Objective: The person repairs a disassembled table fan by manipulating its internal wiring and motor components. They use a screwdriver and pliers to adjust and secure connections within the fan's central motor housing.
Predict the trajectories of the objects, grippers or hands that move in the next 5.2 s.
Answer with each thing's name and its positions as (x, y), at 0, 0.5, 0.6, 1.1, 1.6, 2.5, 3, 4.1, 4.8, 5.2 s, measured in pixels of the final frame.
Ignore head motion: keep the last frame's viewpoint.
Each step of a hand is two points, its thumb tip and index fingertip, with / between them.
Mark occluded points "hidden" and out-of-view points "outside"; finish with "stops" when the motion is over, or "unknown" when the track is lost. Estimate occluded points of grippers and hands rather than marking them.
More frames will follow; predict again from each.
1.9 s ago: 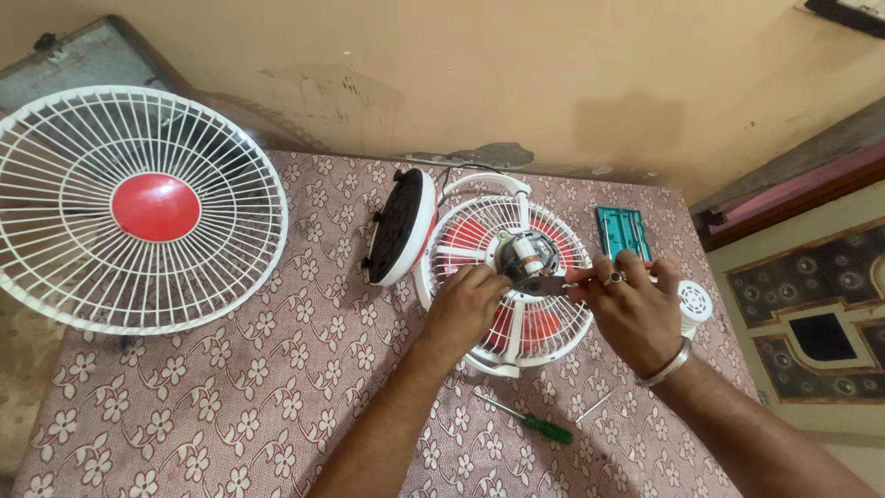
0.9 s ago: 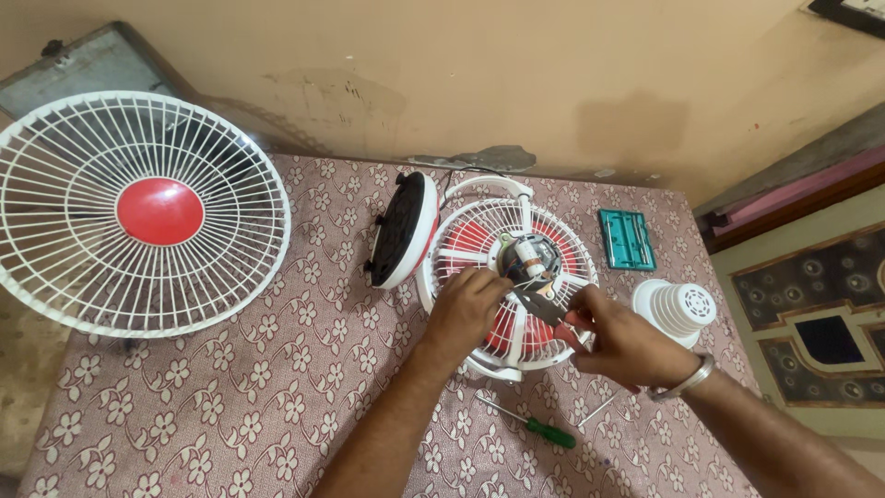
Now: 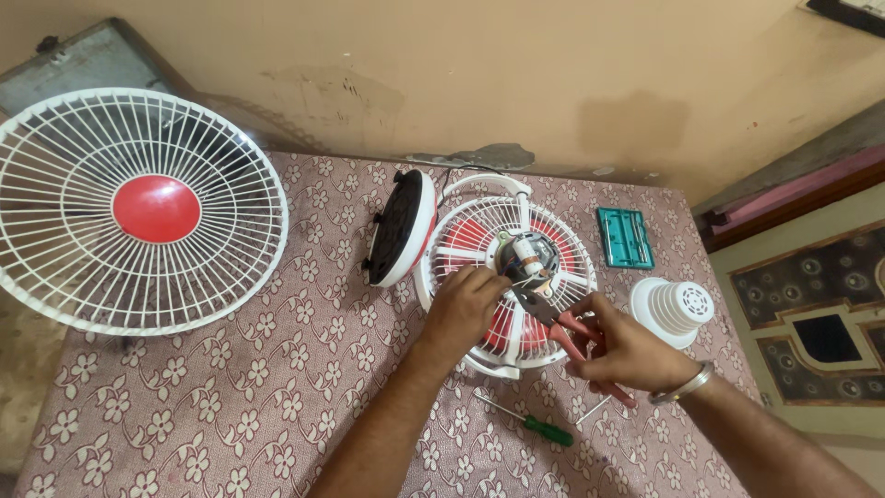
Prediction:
right hand: (571, 363)/(569, 321) (568, 341)/(555, 331) (564, 363)/(561, 323) (585, 330)/(567, 350) (567, 360)/(562, 353) (567, 359)/(561, 349) (558, 382)/(565, 347) (559, 365)/(563, 335) (561, 376)/(556, 338) (566, 349)/(558, 349)

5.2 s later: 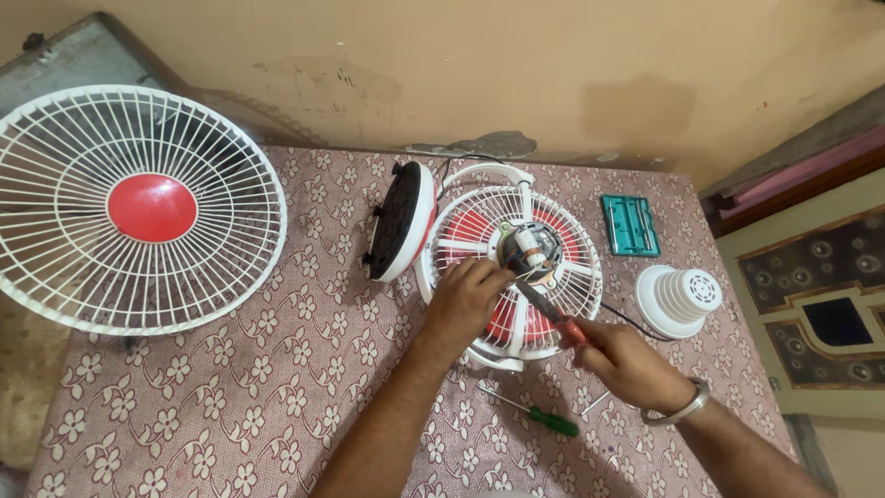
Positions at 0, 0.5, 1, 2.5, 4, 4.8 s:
red-handled pliers: (570, 328) (560, 338) (564, 334) (559, 351) (641, 374) (651, 378)
right hand: (571, 340)/(564, 339) (560, 377)/(558, 324) (572, 343)/(559, 343) (553, 395)/(548, 365) (630, 380)/(645, 385) (532, 298)/(537, 279)

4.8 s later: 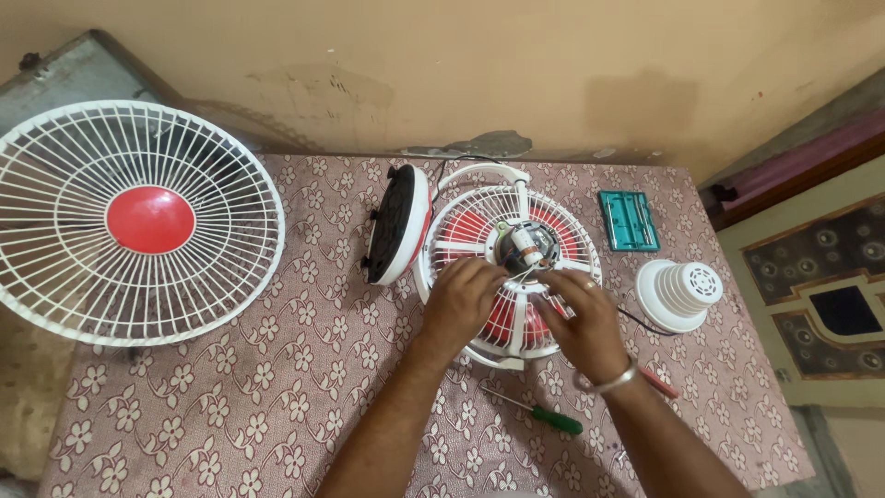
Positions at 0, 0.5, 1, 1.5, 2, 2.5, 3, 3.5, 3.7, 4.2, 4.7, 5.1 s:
right hand: (530, 296)/(535, 276) (515, 282)/(516, 274) (530, 277)/(535, 271) (513, 288)/(518, 271) (516, 289)/(518, 273) (521, 291)/(521, 277) (518, 291)/(522, 285) (518, 292)/(520, 281) (519, 294)/(520, 283) (521, 282)/(524, 286) (518, 292)/(520, 278) (519, 289)/(523, 277)

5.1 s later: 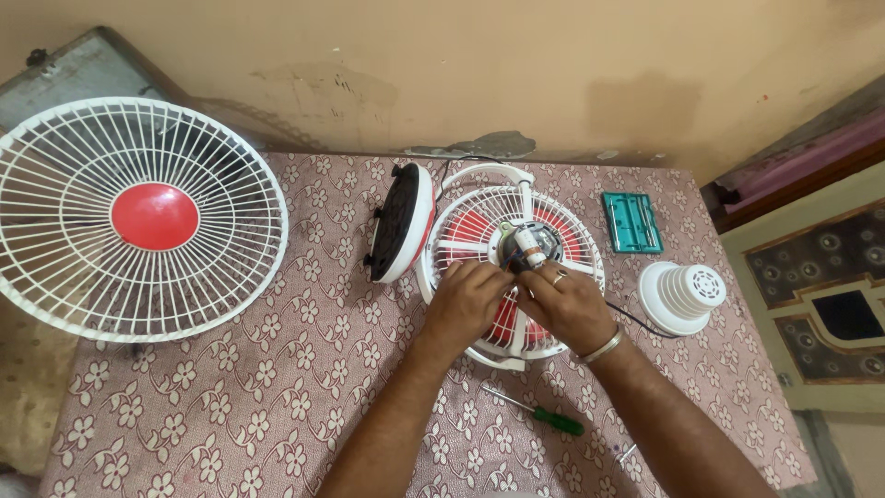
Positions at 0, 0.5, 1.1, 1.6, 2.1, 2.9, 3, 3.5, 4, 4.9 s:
right hand: (520, 291)/(524, 278) (532, 276)/(524, 272) (519, 288)/(520, 277) (524, 283)/(528, 272) (518, 290)/(519, 277) stops

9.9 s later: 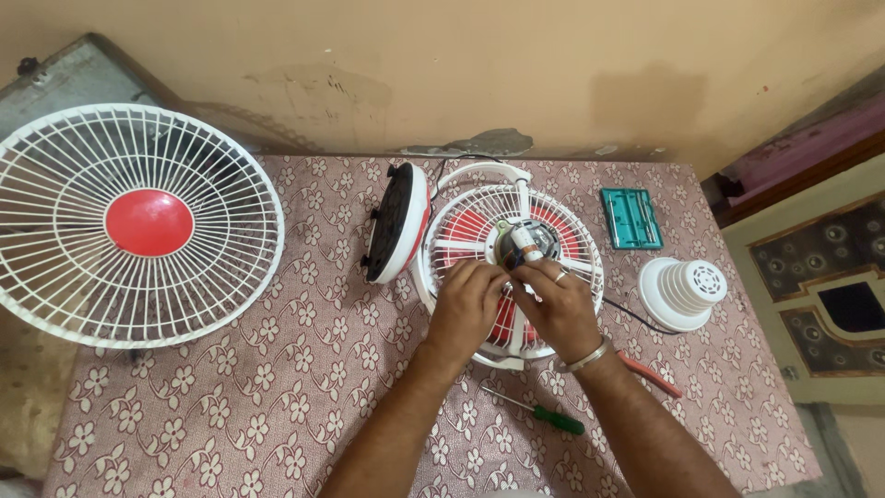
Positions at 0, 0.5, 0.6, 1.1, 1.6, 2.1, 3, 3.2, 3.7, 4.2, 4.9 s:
left hand: (500, 280)/(502, 272) (496, 274)/(495, 261) (495, 279)/(493, 264) (503, 285)/(495, 288) (502, 287)/(500, 275) (476, 289)/(470, 260) (508, 290)/(502, 283) (510, 288)/(500, 283) (504, 286)/(506, 274) stops

